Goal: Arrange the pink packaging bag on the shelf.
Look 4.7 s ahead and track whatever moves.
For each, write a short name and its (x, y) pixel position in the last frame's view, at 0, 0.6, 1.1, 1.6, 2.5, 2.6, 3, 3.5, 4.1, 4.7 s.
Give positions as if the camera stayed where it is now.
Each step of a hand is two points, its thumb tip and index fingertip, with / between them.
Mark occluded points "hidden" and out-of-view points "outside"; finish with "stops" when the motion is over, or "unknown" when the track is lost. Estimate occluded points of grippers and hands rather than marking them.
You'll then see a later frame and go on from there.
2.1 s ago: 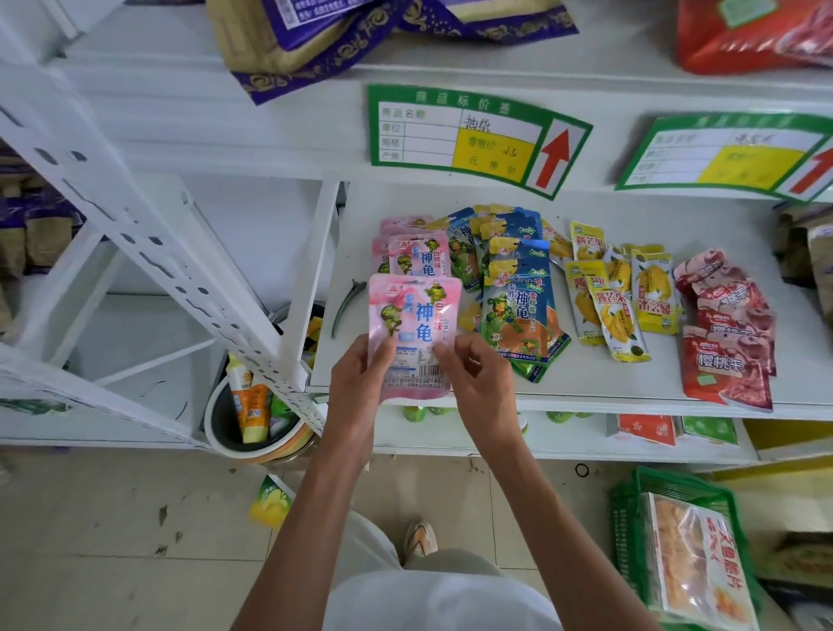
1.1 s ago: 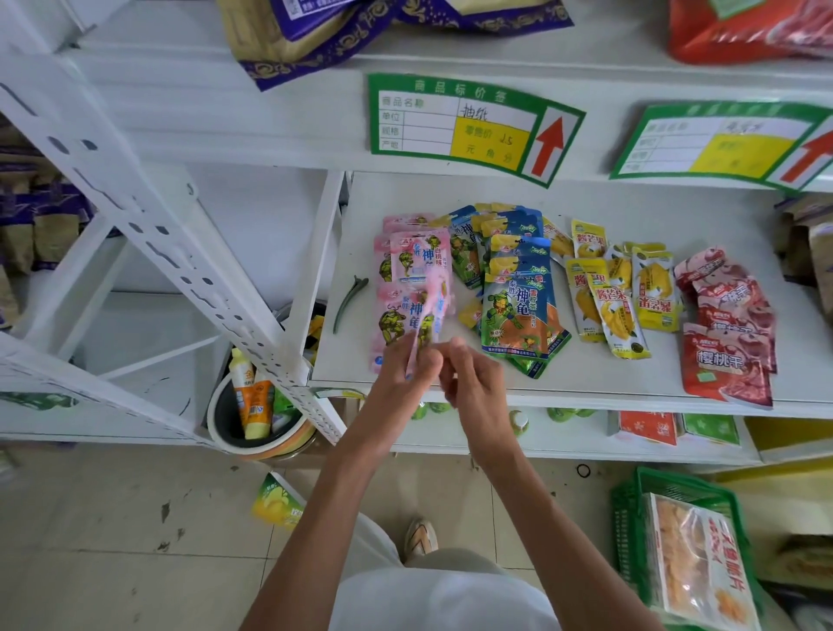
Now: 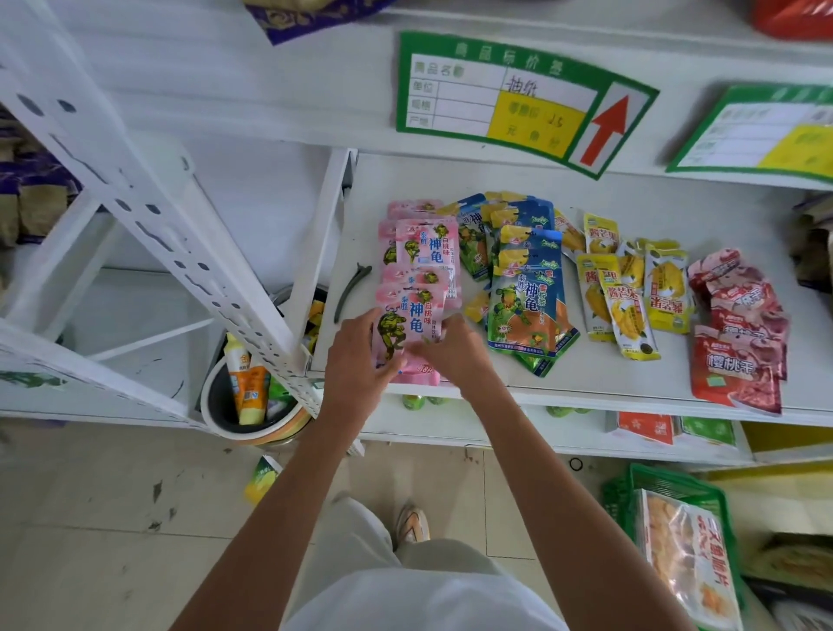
pink turtle snack pouch: (409, 333) (416, 328) (408, 288) stops
pink turtle snack pouch: (426, 250) (415, 243) (520, 212) (461, 313) (456, 374) (455, 363) (492, 351) (521, 355) (414, 417) (400, 388)
left hand: (407, 356)/(382, 312) (427, 365)/(405, 323) (433, 347)/(410, 308) (400, 324)/(410, 327) (420, 378)/(420, 380) (421, 357)/(420, 361) (460, 335)/(453, 348) (473, 329)/(472, 352) (399, 377)/(405, 393) (397, 378)/(387, 359)
right hand: (406, 344)/(436, 337) (435, 251)/(457, 251) (543, 221)/(540, 247) (477, 330)/(477, 347) (480, 367)/(478, 394) (482, 355)/(487, 382) (501, 329)/(499, 338) (532, 342)/(530, 359) (446, 393)/(442, 416) (433, 371)/(411, 405)

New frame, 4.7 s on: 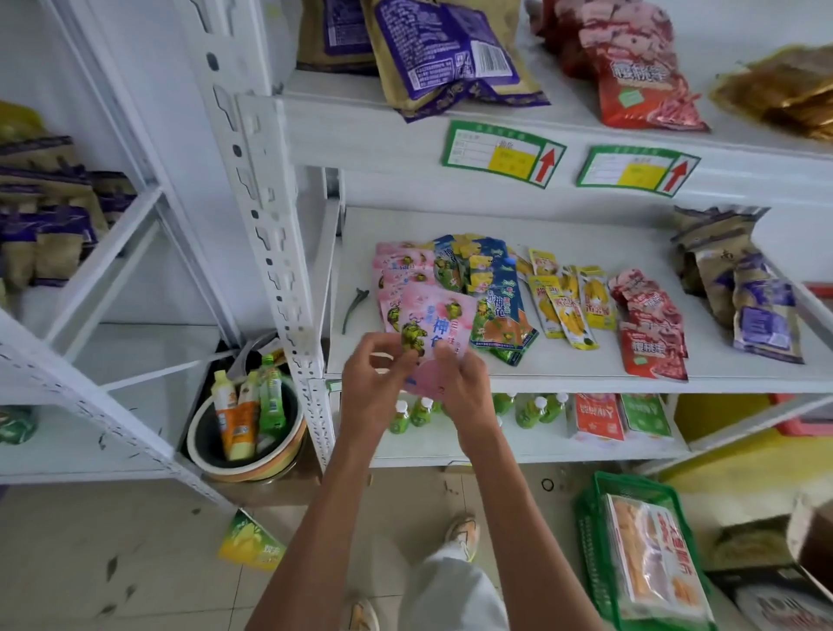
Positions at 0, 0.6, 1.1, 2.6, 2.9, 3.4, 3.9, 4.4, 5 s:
pink turtle snack pouch: (431, 338) (398, 332) (411, 341) (433, 288) (432, 290) (438, 305) stops
pink turtle snack pouch: hidden hidden hidden hidden hidden (407, 252) (453, 299) (437, 323) (442, 309)
left hand: (414, 353)/(407, 339) (398, 344)/(398, 342) (383, 350)/(388, 363) (424, 331)/(394, 325) (438, 361)/(409, 339) (425, 365)/(408, 342) (416, 349)/(411, 337) (424, 330)/(429, 331) (413, 323)/(420, 324)
right hand: (443, 343)/(429, 369) (421, 348)/(418, 358) (427, 359)/(422, 359) (429, 338)/(445, 347) (443, 258)/(448, 265) (422, 230)/(425, 232) (473, 263)/(471, 273) (466, 302)/(460, 315) (469, 321)/(461, 330)

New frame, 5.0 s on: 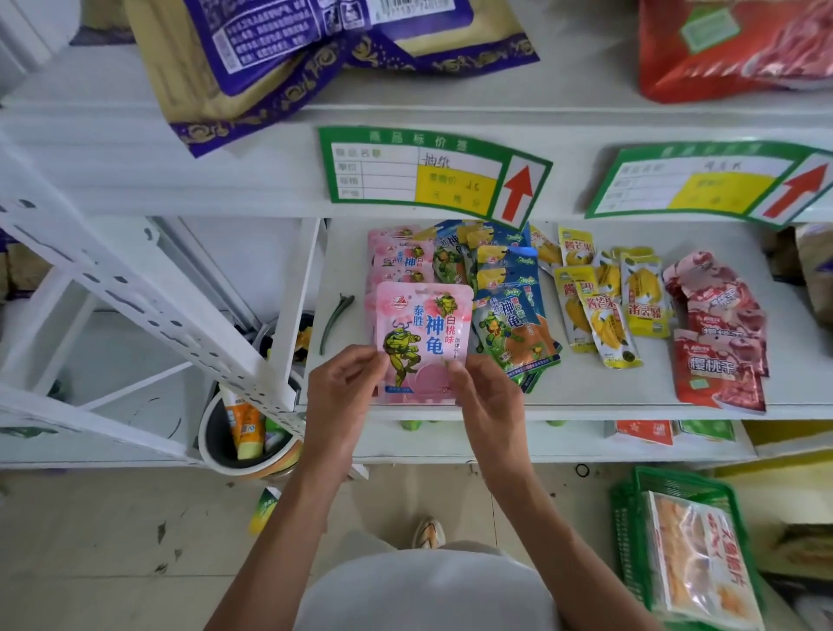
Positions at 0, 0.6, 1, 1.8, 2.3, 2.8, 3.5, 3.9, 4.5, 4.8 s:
pink turtle snack pouch: (420, 342) (421, 324) (421, 326) (366, 363) (346, 394) (368, 376) (386, 329) (376, 338) stops
pink turtle snack pouch: hidden hidden hidden hidden hidden hidden hidden (395, 235) (475, 233) (412, 368)
left hand: (385, 360)/(392, 362) (399, 343)/(403, 343) (378, 332)/(377, 328) (379, 342)/(393, 342) (362, 386)/(391, 371) (392, 417)/(374, 391) (393, 378)/(373, 358) (397, 381)/(374, 357) (395, 376)/(370, 354) (389, 374)/(401, 384)
right hand: (454, 361)/(445, 371) (443, 345)/(437, 357) (459, 340)/(447, 347) (425, 382)/(424, 398) (367, 442)/(395, 394) (425, 385)/(430, 399) (438, 322)/(451, 318) (422, 236)/(443, 232) (534, 201)/(527, 204) (459, 301)/(455, 321)

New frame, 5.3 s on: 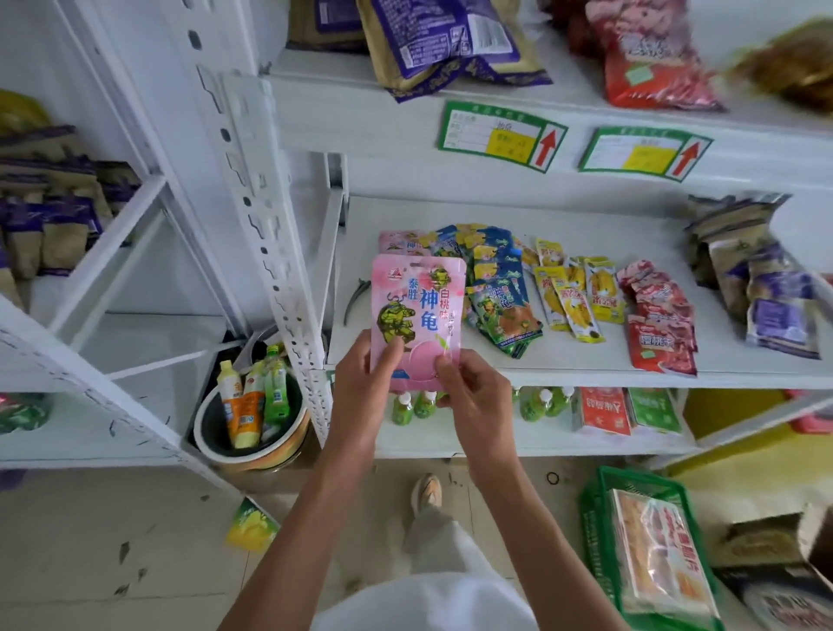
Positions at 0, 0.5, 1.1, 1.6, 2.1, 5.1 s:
pink turtle snack pouch: (416, 323) (403, 352) (355, 332) (365, 332) (424, 326) (418, 304)
left hand: (398, 335)/(406, 341) (363, 348)/(371, 359) (312, 325)/(307, 328) (357, 335)/(382, 333) (392, 339)/(431, 335) (419, 362)/(412, 335)
right hand: (444, 353)/(437, 374) (449, 354)/(452, 388) (404, 328)/(412, 365) (423, 336)/(430, 327) (418, 376)/(441, 342) unknown

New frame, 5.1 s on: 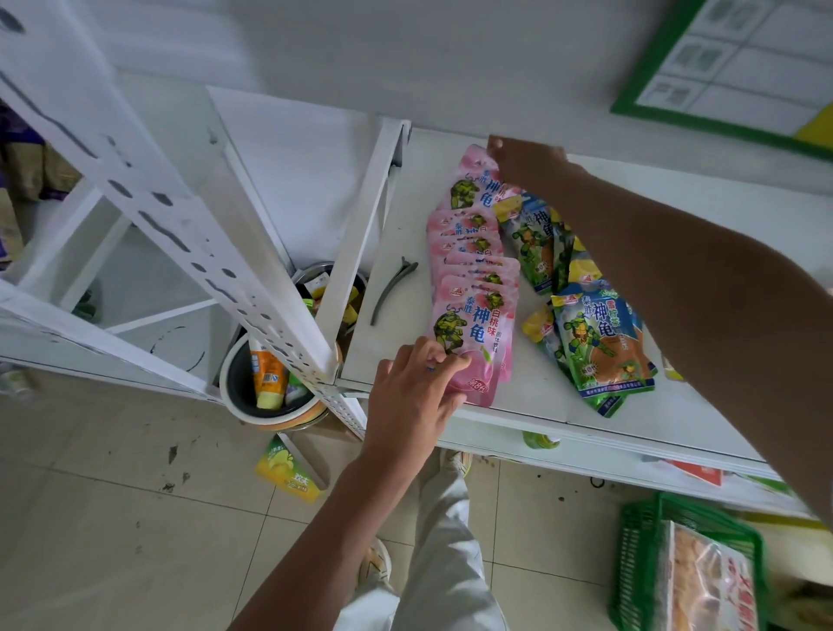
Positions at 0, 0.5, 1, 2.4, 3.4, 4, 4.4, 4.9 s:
pink turtle snack pouch: hidden hidden (577, 197) hidden hidden hidden outside outside
left hand: (461, 397)/(457, 359) (459, 394)/(457, 356) (461, 391)/(462, 355) (494, 418)/(486, 397) (591, 385)/(567, 412) (586, 426)/(583, 410) (472, 426)/(499, 415) (460, 404)/(497, 402)

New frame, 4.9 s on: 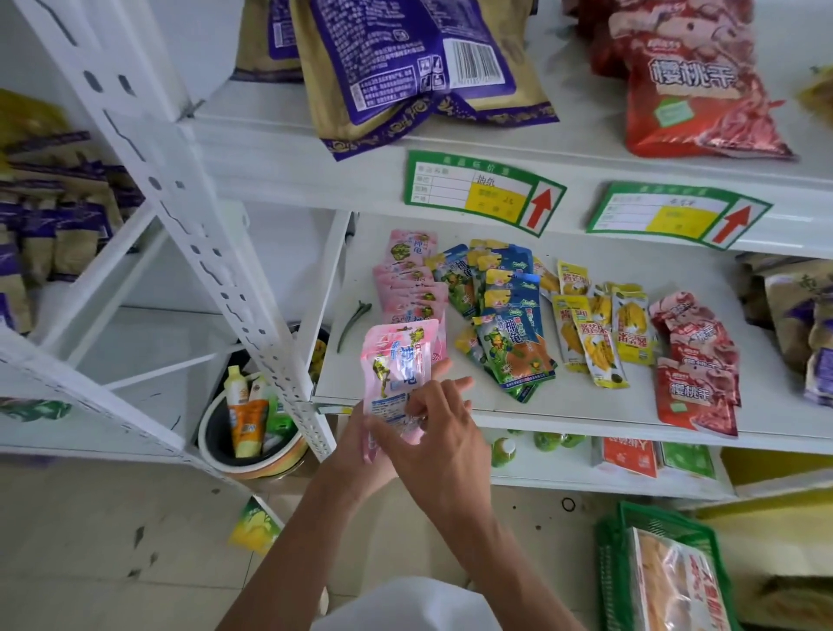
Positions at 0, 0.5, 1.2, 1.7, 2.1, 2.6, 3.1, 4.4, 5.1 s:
pink turtle snack pouch: (397, 384) (404, 347) (406, 348) (398, 329) (398, 329) (398, 329) (398, 329) (398, 329) hidden
pink turtle snack pouch: (411, 247) (411, 247) (411, 247) (414, 239) (418, 289) (427, 396) (399, 362) (429, 350) (401, 373)
left hand: (402, 387)/(428, 384) (388, 364)/(381, 359) (419, 378)/(399, 349) (416, 377)/(395, 348) (412, 369)/(394, 342) (393, 321)/(390, 327) (404, 370)/(408, 375) (439, 356)/(436, 348) (369, 360)/(418, 356)
right hand: (370, 422)/(411, 412) (424, 364)/(433, 383) (418, 220)/(422, 216) (400, 242)/(423, 232) unknown

